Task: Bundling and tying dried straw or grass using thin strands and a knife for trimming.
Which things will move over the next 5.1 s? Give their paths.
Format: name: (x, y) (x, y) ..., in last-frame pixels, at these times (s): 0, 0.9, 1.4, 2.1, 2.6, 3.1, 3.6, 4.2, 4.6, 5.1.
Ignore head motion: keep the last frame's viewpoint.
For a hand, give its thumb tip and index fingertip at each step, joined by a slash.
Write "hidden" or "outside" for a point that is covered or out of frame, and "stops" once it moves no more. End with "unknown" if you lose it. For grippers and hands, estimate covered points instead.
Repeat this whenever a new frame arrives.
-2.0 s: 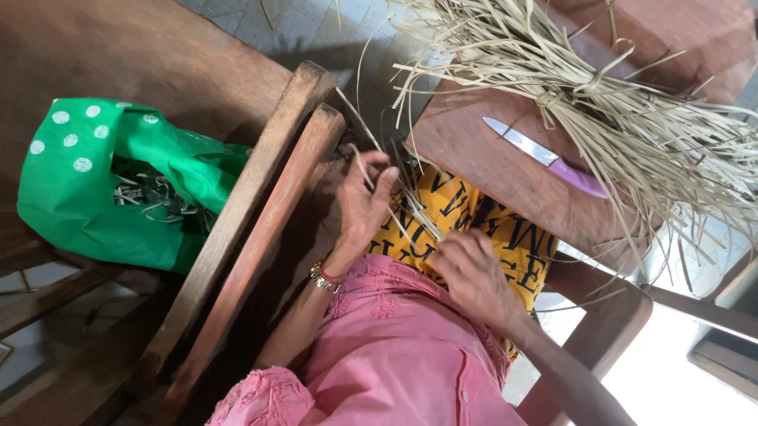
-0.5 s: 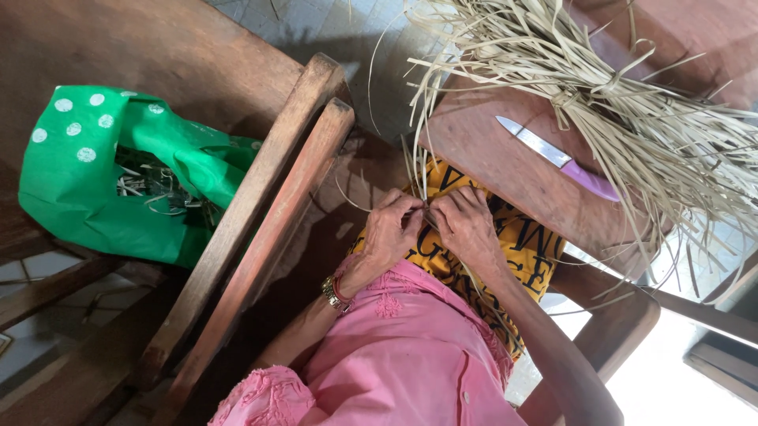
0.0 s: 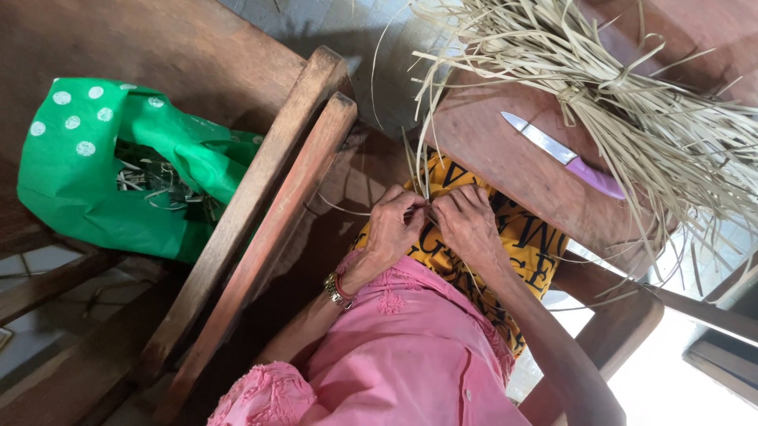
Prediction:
right hand: (433, 204)/(437, 207) (433, 202)/(433, 202) (433, 202)/(434, 200) (433, 215)/(430, 217) (438, 217)/(436, 218) (438, 211)/(441, 206) (436, 213)/(440, 211) (441, 199)/(436, 204) (445, 192)/(438, 189) (435, 200)/(438, 193)

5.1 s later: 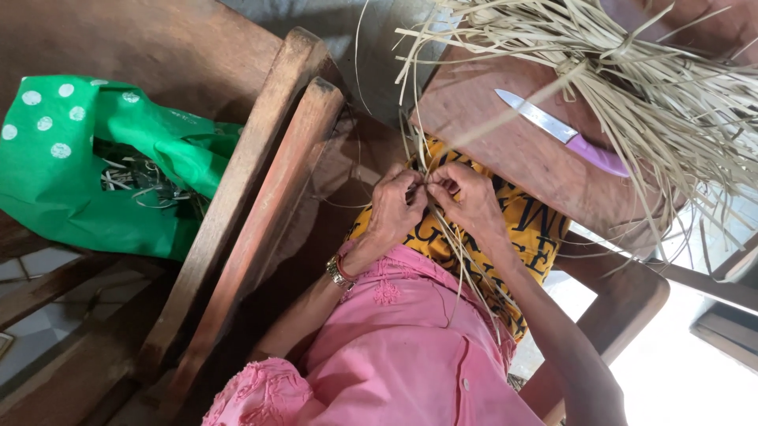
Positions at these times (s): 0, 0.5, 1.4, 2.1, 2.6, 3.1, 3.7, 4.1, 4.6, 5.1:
small bunch of straw strands: (425, 185) (432, 194) (476, 197) (554, 214) (547, 220) (545, 194) (534, 155) (535, 155) (538, 142) (542, 140)
left hand: (421, 187)/(422, 182) (425, 187)/(426, 181) (479, 223)/(471, 218) (613, 219)/(598, 229) (540, 79)/(551, 138) outside/(508, 24) (526, 145)/(533, 127) (517, 141)/(524, 145) (517, 138)/(527, 140) (510, 150)/(529, 142)
right hand: (430, 187)/(432, 180) (445, 201)/(437, 211) (469, 207)/(467, 218) (523, 215)/(514, 236) (542, 248)/(524, 271) (546, 235)/(528, 262) (538, 172)/(516, 193) (514, 172)/(533, 169) (532, 159)/(541, 153) (542, 160)/(542, 157)

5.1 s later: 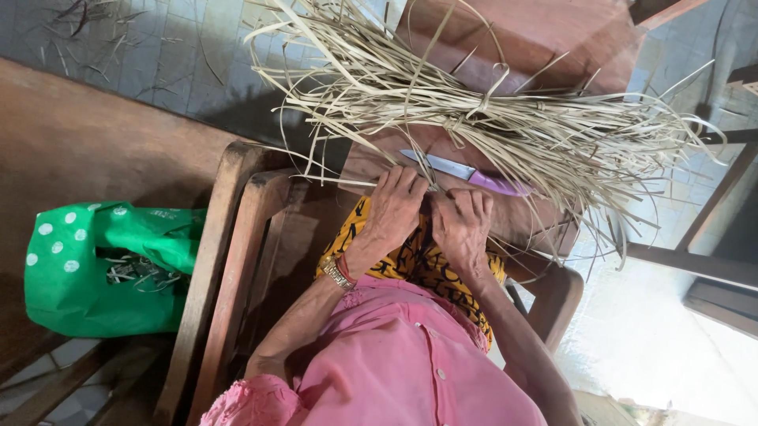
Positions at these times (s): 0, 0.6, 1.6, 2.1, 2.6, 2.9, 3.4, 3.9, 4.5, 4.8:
left hand: (412, 197)/(419, 191) (415, 190)/(422, 191) (421, 190)/(422, 191) (428, 184)/(425, 186) (429, 184)/(425, 186) (427, 188)/(424, 187) (429, 181)/(426, 182) (438, 178)/(434, 180) (433, 181)/(432, 182) (433, 181)/(430, 183)
right hand: (439, 200)/(437, 198) (440, 197)/(439, 193) (436, 194)/(443, 190) (434, 198)/(438, 196) (440, 196)/(445, 187) (449, 193)/(443, 206) (438, 185)/(440, 175) (443, 194)/(446, 184) (497, 173)/(480, 178) (454, 184)/(438, 173)

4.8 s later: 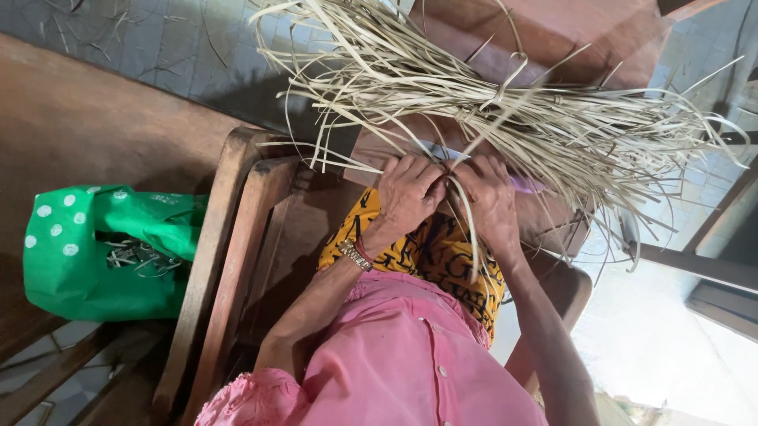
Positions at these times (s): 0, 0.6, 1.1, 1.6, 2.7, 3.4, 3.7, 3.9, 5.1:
left hand: (442, 176)/(439, 178) (445, 176)/(443, 175) (455, 178)/(445, 178) (442, 149)/(436, 146) (432, 196)/(431, 205) (466, 162)/(470, 163) (464, 145)/(464, 141) (469, 141)/(467, 137) (465, 117)/(460, 105)
right hand: (464, 179)/(448, 167) (494, 180)/(496, 179) (549, 206)/(565, 205) (452, 193)/(454, 191) (464, 217)/(461, 219) (511, 188)/(516, 168) (491, 170)/(491, 166) (486, 151)/(486, 150) (480, 118)/(490, 111)

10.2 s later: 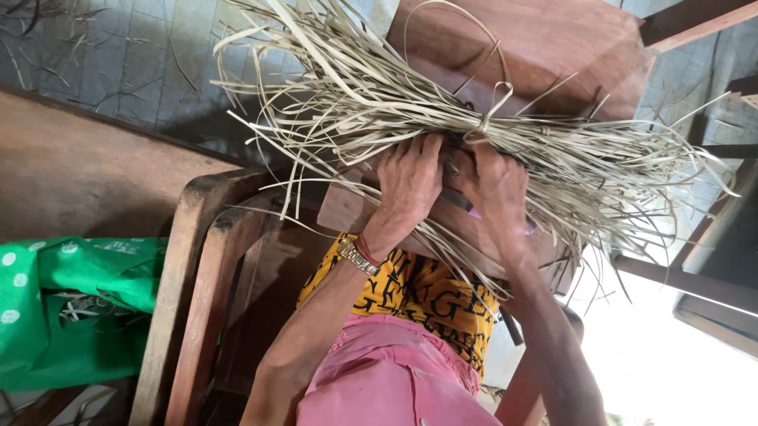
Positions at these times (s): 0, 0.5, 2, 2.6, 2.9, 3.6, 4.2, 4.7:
left hand: (437, 155)/(437, 144) (443, 150)/(441, 146) (381, 200)/(351, 159) (521, 269)/(519, 230) (536, 234)/(526, 193) (533, 210)/(532, 167) (524, 208)/(530, 168) (516, 210)/(528, 173)
right hand: (458, 160)/(464, 150) (462, 152)/(469, 150) (469, 196)/(466, 190) (699, 312)/(696, 304) (637, 274)/(625, 274) (724, 221)/(703, 222) (692, 205)/(680, 205) (713, 222)/(700, 221)

